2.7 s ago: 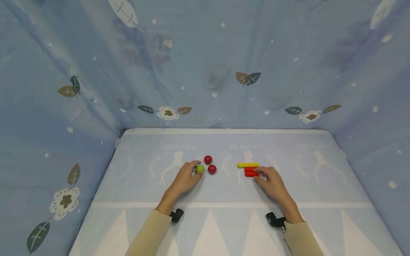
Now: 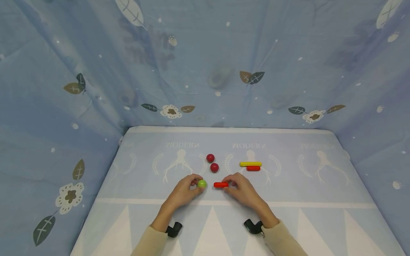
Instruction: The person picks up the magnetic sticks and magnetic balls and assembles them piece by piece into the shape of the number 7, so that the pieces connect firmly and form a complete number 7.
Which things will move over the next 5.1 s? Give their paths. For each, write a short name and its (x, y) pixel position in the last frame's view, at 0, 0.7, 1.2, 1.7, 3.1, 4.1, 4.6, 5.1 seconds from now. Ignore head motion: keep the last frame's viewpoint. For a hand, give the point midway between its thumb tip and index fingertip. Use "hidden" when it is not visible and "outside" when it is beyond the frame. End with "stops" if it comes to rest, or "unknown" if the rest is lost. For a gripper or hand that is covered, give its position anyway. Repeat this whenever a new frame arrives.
dark red magnetic ball: (214, 168) (214, 168) (214, 168) (214, 168) (214, 168) (217, 168) (224, 174) (228, 181)
right hand: (221, 187) (215, 187) (214, 187) (214, 186) (213, 168) (215, 169) (222, 175) (226, 182)

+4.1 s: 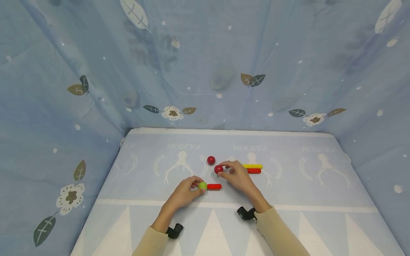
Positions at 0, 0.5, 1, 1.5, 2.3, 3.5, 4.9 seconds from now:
dark red magnetic ball: (218, 169) (225, 176) (229, 183) (228, 187) stops
right hand: (216, 171) (223, 177) (227, 184) (227, 188) (225, 188) (245, 176) (256, 174)

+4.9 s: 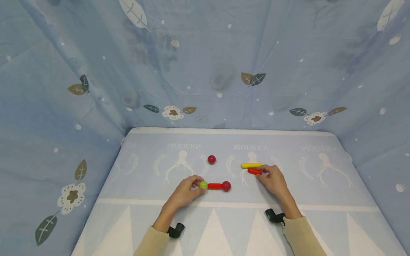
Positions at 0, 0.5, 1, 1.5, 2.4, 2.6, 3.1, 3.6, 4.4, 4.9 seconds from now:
short red magnetic stick: (255, 171) (253, 173) (241, 181) (226, 195) (210, 221) stops
right hand: (256, 173) (254, 175) (242, 183) (226, 197) (210, 222) (209, 222) (210, 222) (217, 212) (244, 178) (249, 163)

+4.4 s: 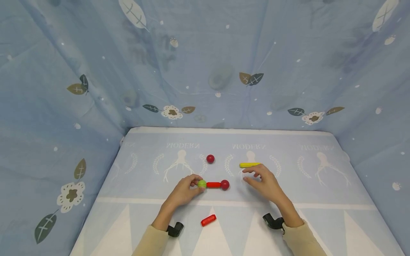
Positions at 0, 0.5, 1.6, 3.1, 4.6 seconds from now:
long yellow magnetic stick: (250, 165) (250, 165) (250, 165) (240, 179) (224, 202)
right hand: (243, 177) (247, 162) (245, 166) (237, 176) (223, 200)

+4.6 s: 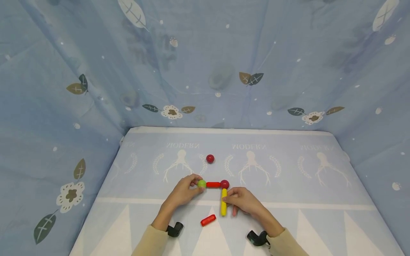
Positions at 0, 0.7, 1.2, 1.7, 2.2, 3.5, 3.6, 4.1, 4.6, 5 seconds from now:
short red magnetic stick: (208, 220) (208, 220) (208, 220) (208, 220) (209, 222) (214, 221) (215, 221) (212, 211) (211, 213) (207, 216)
left hand: (202, 185) (202, 185) (200, 186) (212, 219) (212, 224) (216, 221) (216, 221) (213, 213) (212, 211) (207, 214)

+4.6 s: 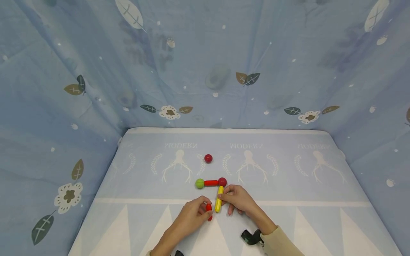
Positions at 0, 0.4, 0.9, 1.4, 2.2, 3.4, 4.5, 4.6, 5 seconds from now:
short red magnetic stick: (209, 212) (206, 215) (206, 215) (206, 216) (206, 216) (214, 220) (215, 220) (215, 220) (214, 215)
left hand: (210, 210) (205, 213) (205, 212) (207, 219) (207, 218) (213, 218) (197, 183) (198, 183) (199, 178)

